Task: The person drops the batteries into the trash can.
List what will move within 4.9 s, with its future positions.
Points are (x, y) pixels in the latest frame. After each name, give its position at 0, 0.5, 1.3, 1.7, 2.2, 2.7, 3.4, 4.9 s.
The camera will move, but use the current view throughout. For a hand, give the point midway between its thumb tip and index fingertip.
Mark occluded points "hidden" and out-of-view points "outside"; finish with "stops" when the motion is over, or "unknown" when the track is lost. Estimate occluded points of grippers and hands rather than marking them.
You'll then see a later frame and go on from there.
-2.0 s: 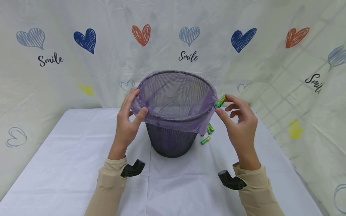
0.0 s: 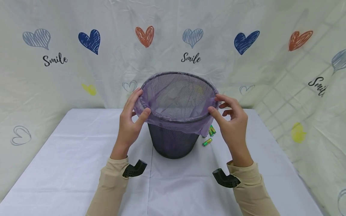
right hand: (218, 102) (222, 103) (227, 109) (229, 113) (230, 117) (229, 119) (221, 122) (215, 136)

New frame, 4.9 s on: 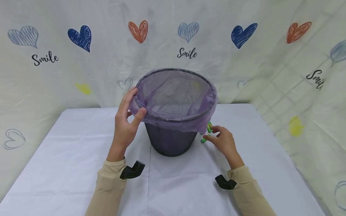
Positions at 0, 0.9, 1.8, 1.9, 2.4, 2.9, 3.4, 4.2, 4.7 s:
green and yellow battery: (205, 140) (207, 136) (207, 135) (208, 135) (209, 130) (213, 120) (215, 117) (217, 115) (219, 115)
right hand: (213, 133) (211, 137) (211, 137) (210, 137) (211, 133) (217, 123) (219, 119) (221, 117) (223, 116)

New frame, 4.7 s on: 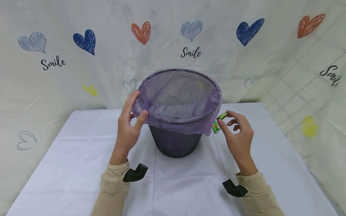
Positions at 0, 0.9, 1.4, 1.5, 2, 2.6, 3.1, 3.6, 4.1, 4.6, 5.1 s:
green and yellow battery: (222, 116) (231, 115) (231, 107) (230, 105) (224, 98) (211, 96) (205, 96) (195, 112) hidden hidden hidden
right hand: (228, 116) (236, 115) (237, 107) (236, 105) (230, 98) (218, 97) (211, 97) (208, 98) (216, 96) (224, 97) (233, 100)

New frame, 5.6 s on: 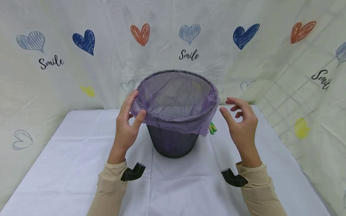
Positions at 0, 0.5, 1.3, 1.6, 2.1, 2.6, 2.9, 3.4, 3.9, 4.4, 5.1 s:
right hand: (230, 103) (228, 105) (224, 110) (222, 111) (219, 114) (217, 116) (217, 117) (215, 119) (215, 121) (213, 125) (212, 130)

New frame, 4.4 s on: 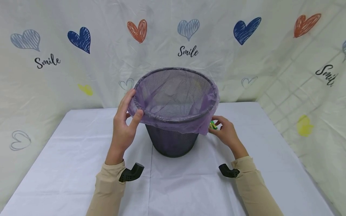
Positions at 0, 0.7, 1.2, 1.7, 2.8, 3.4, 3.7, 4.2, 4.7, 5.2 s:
green and yellow battery: hidden hidden hidden hidden hidden hidden hidden (213, 118) (216, 114) (220, 110)
right hand: (214, 123) (212, 128) (210, 130) (210, 129) (209, 131) (213, 124) (215, 121) (217, 119) (221, 115) (225, 111)

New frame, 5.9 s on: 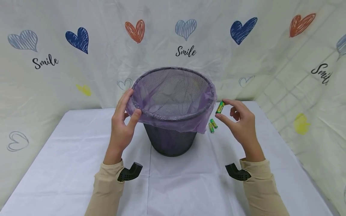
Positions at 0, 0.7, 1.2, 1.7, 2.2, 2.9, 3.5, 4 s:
green and yellow battery: (220, 107) (221, 107) (222, 102) (216, 96) (211, 94) (206, 91) (202, 91) (201, 92)
right hand: (225, 109) (226, 108) (227, 103) (220, 97) (216, 95) (211, 91) (207, 92) (206, 93)

